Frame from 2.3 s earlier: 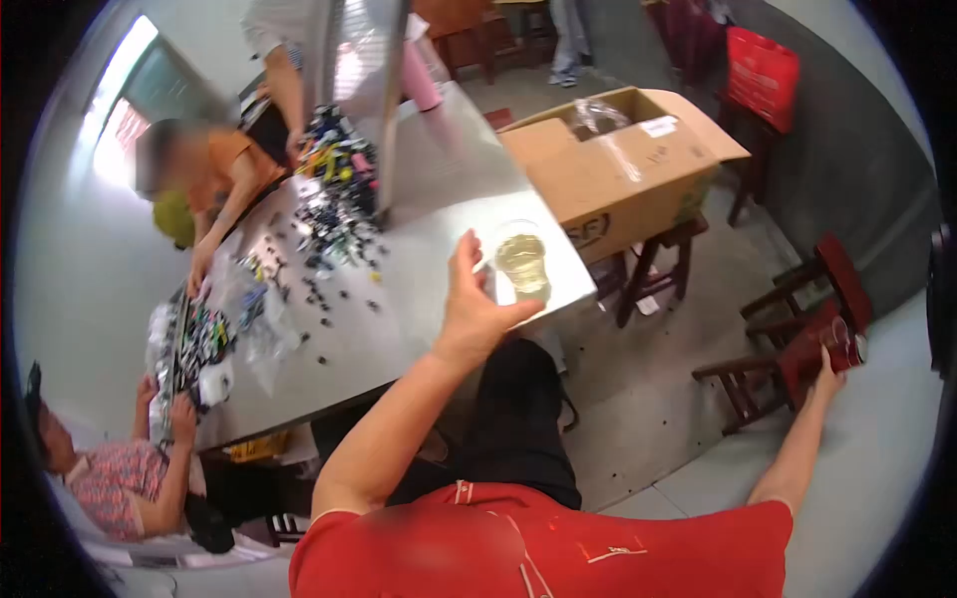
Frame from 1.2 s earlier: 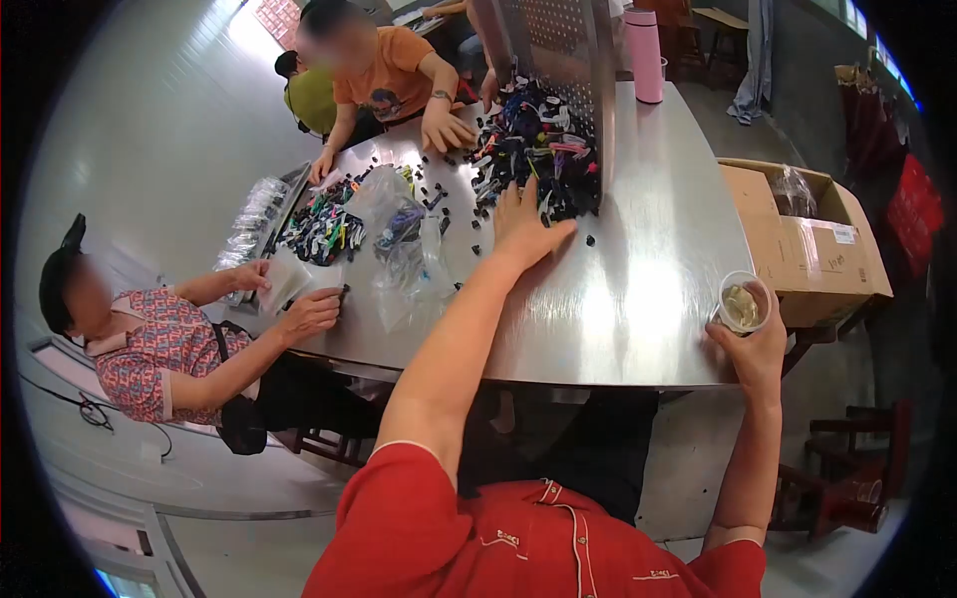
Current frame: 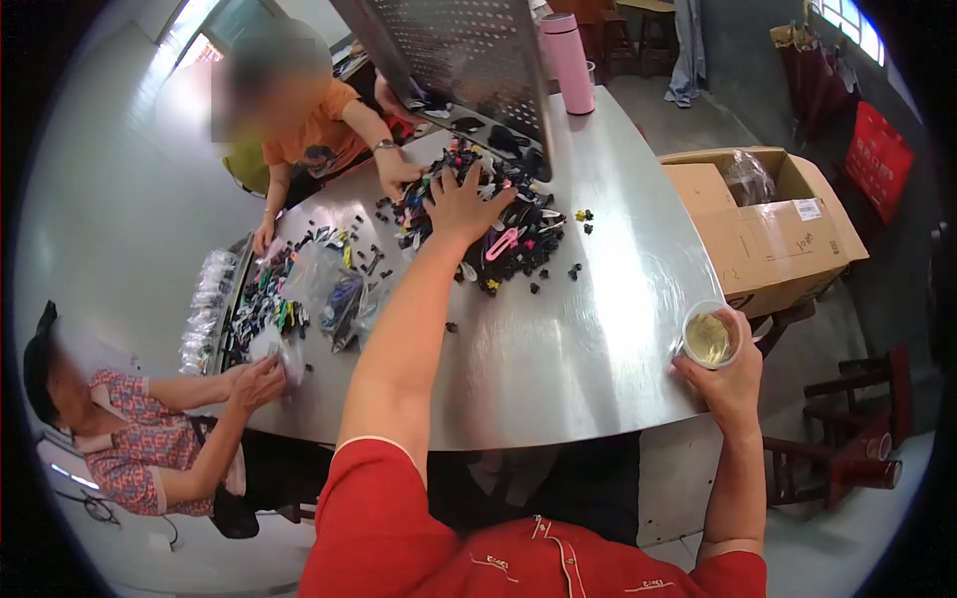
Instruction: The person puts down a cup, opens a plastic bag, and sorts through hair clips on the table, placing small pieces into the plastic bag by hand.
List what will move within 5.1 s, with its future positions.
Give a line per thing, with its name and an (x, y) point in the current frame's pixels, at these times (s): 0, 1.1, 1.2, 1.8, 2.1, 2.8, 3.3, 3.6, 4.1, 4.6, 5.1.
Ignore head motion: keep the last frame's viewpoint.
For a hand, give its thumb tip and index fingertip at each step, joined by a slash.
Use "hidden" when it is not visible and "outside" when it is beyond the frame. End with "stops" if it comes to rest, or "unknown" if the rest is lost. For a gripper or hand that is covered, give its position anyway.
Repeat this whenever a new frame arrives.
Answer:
clear plastic cup: (707, 336) (706, 340) (706, 339) (706, 337) (707, 339) (706, 340) (707, 342) (706, 345) (706, 342) (709, 342) (624, 491)
pile of assorted hair clips: (486, 221) (480, 239) (478, 239) (478, 248) (481, 243) (472, 223) (469, 235) (473, 250) (470, 247) (461, 229) (483, 229)
left hand: (514, 194)/(474, 163) (479, 178)/(461, 158) (472, 174)/(454, 153) (461, 213)/(447, 201) (477, 145)/(457, 133) (589, 220)/(568, 180) (556, 187)/(536, 186) (541, 127)/(522, 116) (541, 188)/(538, 175) (516, 281)/(498, 230) (526, 278)/(512, 216)
right hand: (679, 360)/(715, 316) (678, 360)/(712, 316) (678, 360)/(712, 317) (680, 361)/(711, 317) (680, 362)/(713, 318) (676, 364)/(710, 319) (676, 364)/(710, 322) (675, 369)/(708, 323) (674, 365)/(706, 321) (680, 366)/(716, 319) (585, 516)/(620, 440)

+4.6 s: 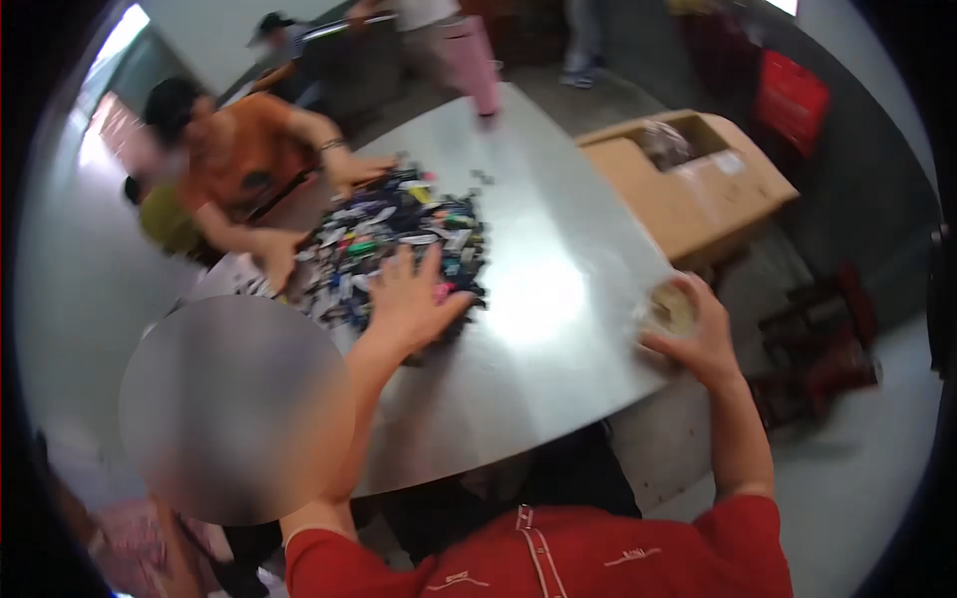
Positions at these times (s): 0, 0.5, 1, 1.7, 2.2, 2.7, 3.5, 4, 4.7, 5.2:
clear plastic cup: (668, 311) (635, 466) outside outside outside outside outside outside hidden hidden
pile of assorted hair clips: (392, 254) (415, 248) (410, 259) stops
left hand: (461, 295)/(431, 248) (474, 292)/(446, 231) (502, 429)/(488, 374) (501, 426)/(480, 382) (500, 426)/(476, 383) stops
right hand: (645, 340)/(668, 287) (607, 506)/(620, 428) outside outside outside outside outside unknown

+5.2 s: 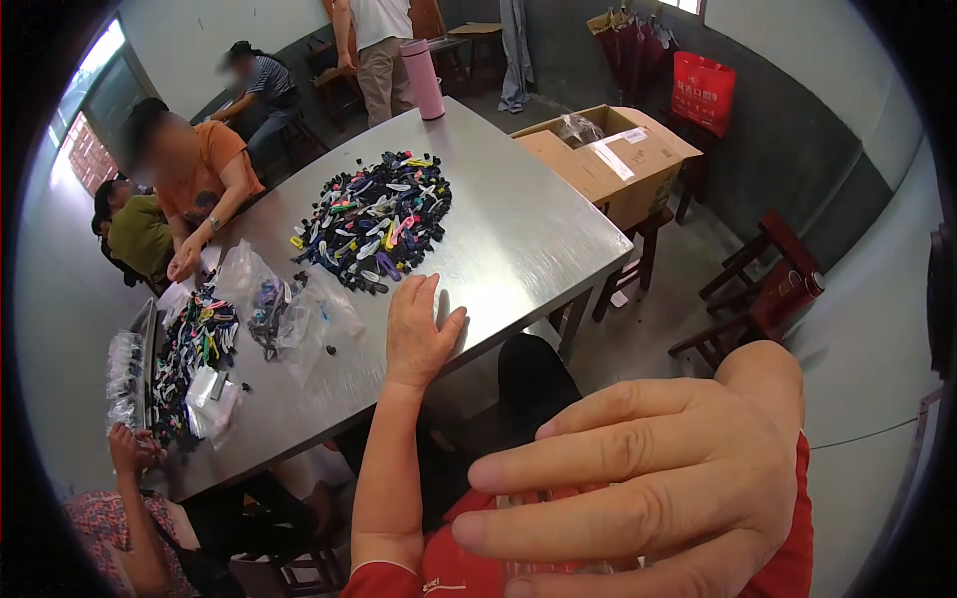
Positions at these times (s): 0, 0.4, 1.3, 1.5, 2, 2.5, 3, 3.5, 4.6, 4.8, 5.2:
clear plastic cup: (565, 535) (568, 536) (615, 525) (621, 529) (652, 543) (644, 557) (648, 591) outside outside outside outside
right hand: outside/(548, 596) outside/(539, 595) (597, 568)/outside (597, 585)/outside (616, 580)/outside outside outside outside outside unknown

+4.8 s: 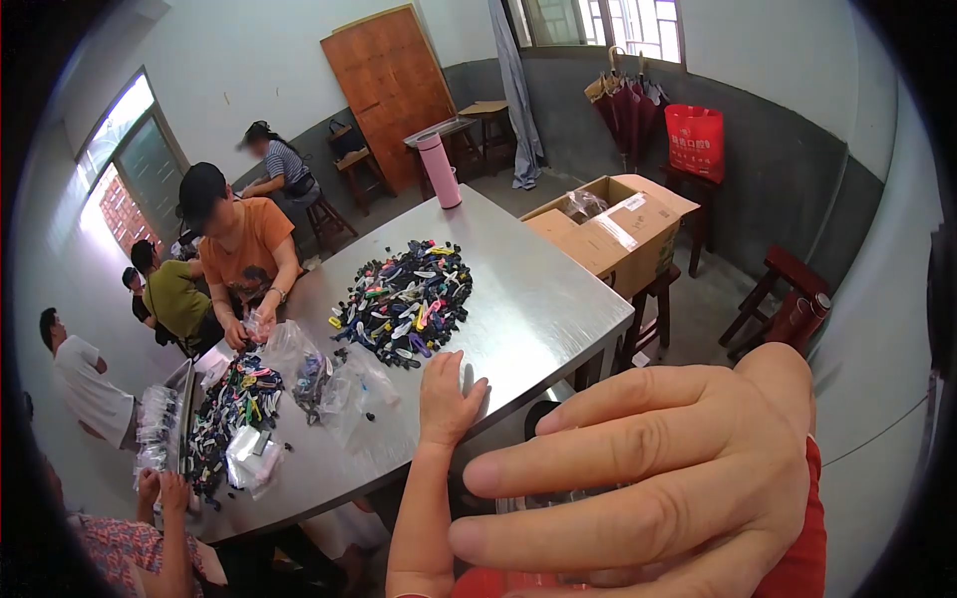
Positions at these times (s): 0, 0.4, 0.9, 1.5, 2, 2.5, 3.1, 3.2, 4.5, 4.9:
clear plastic cup: (565, 531) (567, 549) (569, 526) (537, 556) (517, 566) (516, 580) (619, 441) (672, 362) (785, 332) (786, 323)
left hand: (481, 383)/(458, 353) (483, 383)/(458, 353) (483, 383)/(457, 353) (481, 382)/(457, 354) (483, 383)/(458, 354) (483, 383)/(458, 355) (479, 387)/(461, 358) (480, 386)/(463, 355) (483, 390)/(471, 361) (509, 384)/(487, 356)
right hand: (560, 583)/(530, 590) (563, 587)/outside (542, 570)/(523, 593) outside outside outside (623, 494)/(560, 404) (645, 422)/(631, 339) (775, 346)/(791, 347) (778, 337)/(792, 340)

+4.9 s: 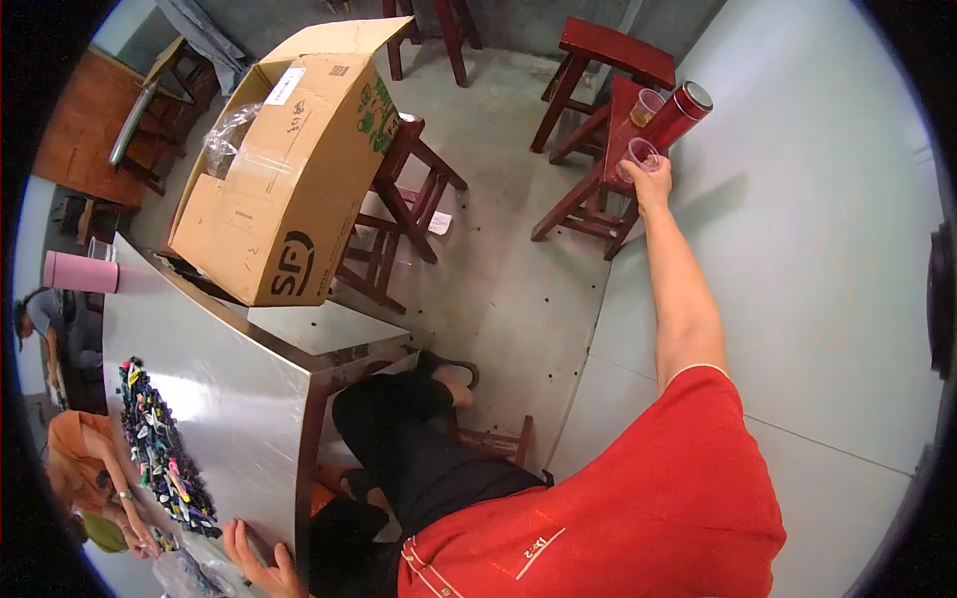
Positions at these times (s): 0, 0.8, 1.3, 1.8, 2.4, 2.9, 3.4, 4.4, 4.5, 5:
clear plastic cup: (639, 158) (651, 155) (641, 161) (635, 183) (635, 183) (635, 183) hidden hidden hidden hidden
clear plastic bag with blue print: (209, 576) (209, 576) (209, 576) (209, 576) (206, 575) outside outside outside outside outside
pile of assorted hair clips: (165, 448) (165, 448) (165, 448) (165, 448) (165, 448) (165, 448) (165, 448) (163, 471) (164, 466) (162, 475)
left hand: (281, 540)/(242, 521) (275, 542)/(241, 524) (283, 544)/(239, 530) (269, 558)/(235, 553) (211, 576)/(184, 574) outside outside outside outside outside
right hand: (622, 161)/(647, 158) (629, 157)/(656, 153) (623, 156)/(638, 162) (622, 206)/(635, 209) (424, 496)/(412, 471) outside outside (149, 478)/(141, 465) (141, 458)/(134, 444) (169, 481)/(145, 453)

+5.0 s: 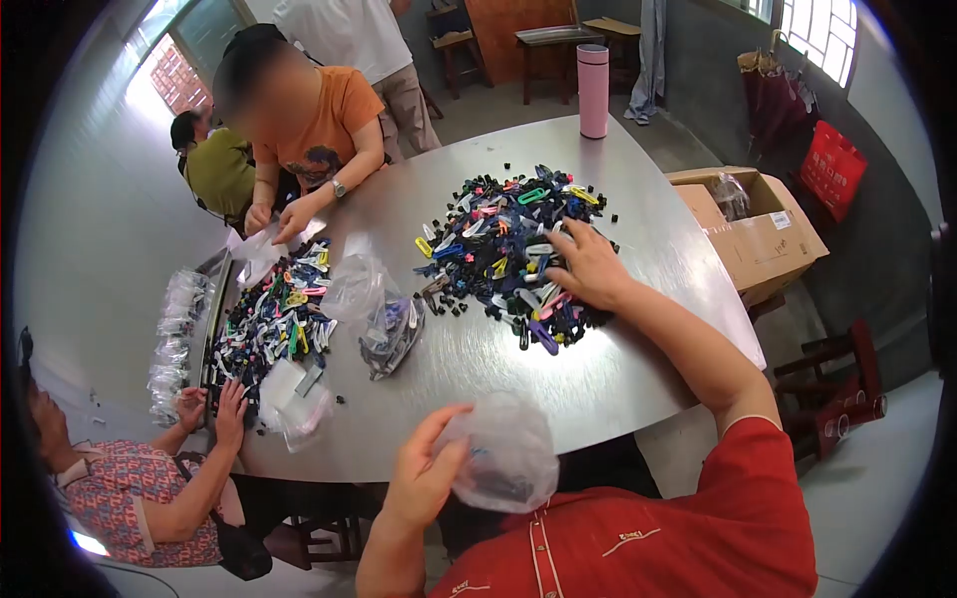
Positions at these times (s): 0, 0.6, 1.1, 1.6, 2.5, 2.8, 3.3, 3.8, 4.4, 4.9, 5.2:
clear plastic bag with blue print: (501, 453) (561, 375) (571, 380) (580, 387) (587, 411) (584, 402) (550, 358) (549, 350) (516, 362) (541, 341) (548, 330)
pile of assorted hair clips: (516, 254) (515, 249) (515, 249) (514, 245) (509, 229) stops
left hand: (464, 444)/(472, 412) (539, 328)/(556, 328) (542, 337)/(551, 323) (546, 354)/(557, 330) (564, 375)/(581, 352) (556, 371)/(572, 348) (523, 333)/(522, 309) (512, 340)/(512, 309) (478, 349)/(476, 319) (486, 355)/(530, 323) (530, 360)/(550, 286)
right hand: (549, 272)/(551, 233) (499, 249)/(497, 217) (562, 258)/(550, 224) (526, 279)/(516, 234) (557, 357)/(522, 332) (531, 308)/(505, 291) (556, 381)/(541, 335) (585, 361)/(578, 354) (570, 391)/(556, 381) (576, 358)/(565, 360) (583, 306)/(569, 309)

